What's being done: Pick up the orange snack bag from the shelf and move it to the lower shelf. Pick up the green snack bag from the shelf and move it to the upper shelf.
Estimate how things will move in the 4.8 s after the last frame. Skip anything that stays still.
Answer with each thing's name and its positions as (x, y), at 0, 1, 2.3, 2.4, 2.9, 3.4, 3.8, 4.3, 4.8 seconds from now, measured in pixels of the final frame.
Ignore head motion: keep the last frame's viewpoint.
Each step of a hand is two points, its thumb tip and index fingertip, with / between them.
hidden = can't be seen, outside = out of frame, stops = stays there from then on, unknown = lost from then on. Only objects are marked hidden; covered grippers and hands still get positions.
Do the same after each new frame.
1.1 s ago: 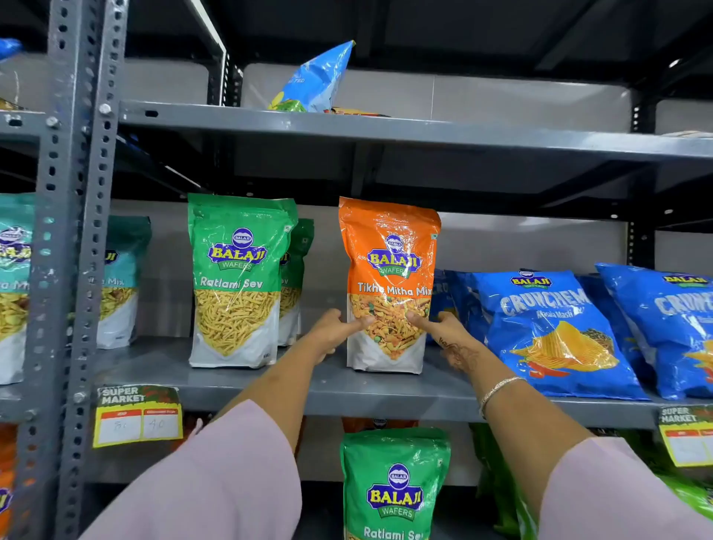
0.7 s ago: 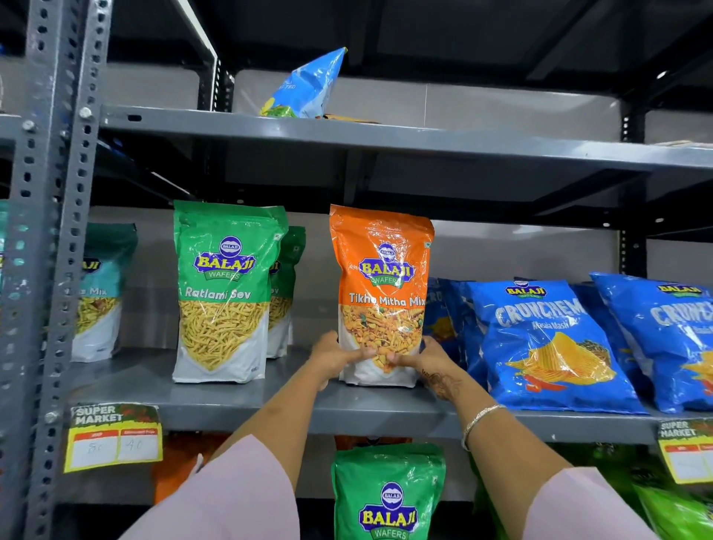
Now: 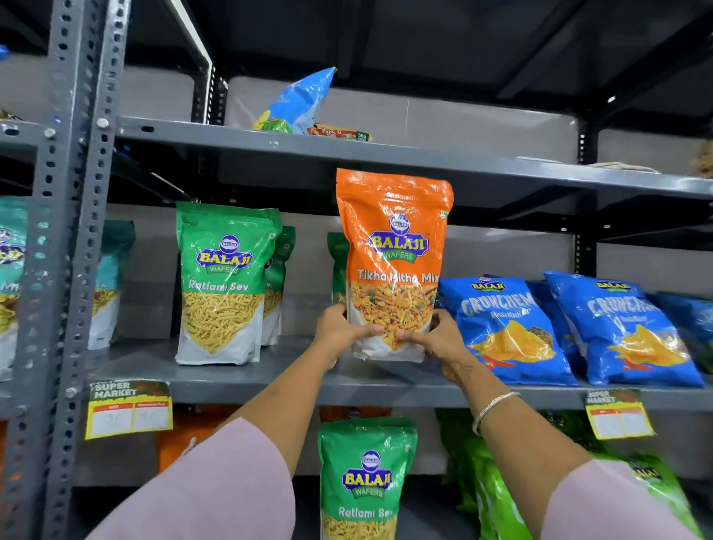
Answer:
orange Tikha Mitha Mix snack bag: (392, 265) (515, 470) (462, 494) stops
green Ratlami Sev snack bag: (364, 490) (364, 490) (364, 490) (364, 490) (364, 490) (357, 488) (328, 506) (320, 438) (362, 244)
left hand: (384, 331)/(363, 314) outside/(458, 523) outside outside outside outside outside outside/(282, 522) (344, 320)/(303, 321)
right hand: (393, 339)/(419, 319) outside outside outside outside outside/(377, 528) outside outside/(350, 490) (359, 327)/(375, 307)

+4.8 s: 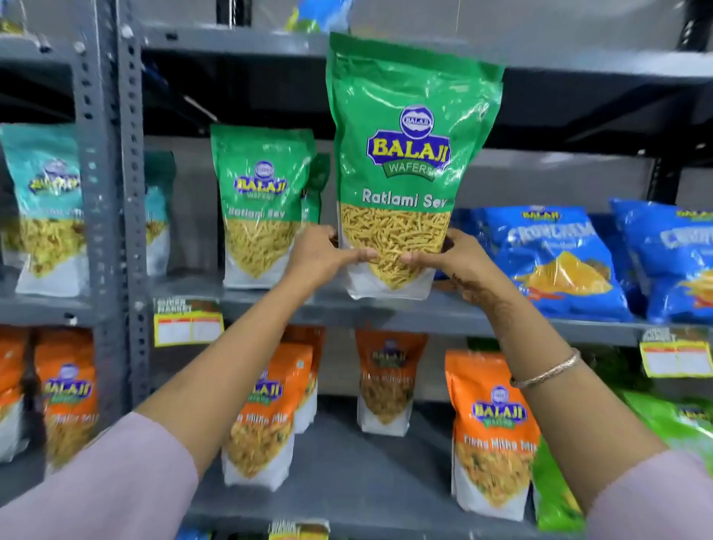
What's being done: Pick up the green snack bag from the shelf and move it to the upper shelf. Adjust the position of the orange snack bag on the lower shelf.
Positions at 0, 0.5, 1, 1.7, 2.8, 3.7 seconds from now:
orange Tikha Mitha Mix snack bag: (494, 434) (494, 434) (494, 434) (494, 434) (492, 431) (389, 415)
green Ratlami Sev snack bag: (402, 170) (400, 201) (395, 222) (391, 230) stops
left hand: (382, 250)/(340, 251) (382, 248)/(352, 247) (380, 264)/(355, 264) (398, 281)/(378, 258) (487, 465)/(467, 449) (382, 445)/(367, 429)
right hand: (398, 257)/(415, 239) (396, 254)/(406, 245) (395, 270)/(401, 263) (454, 282)/(487, 261) (508, 477)/(516, 447) (397, 454)/(409, 429)

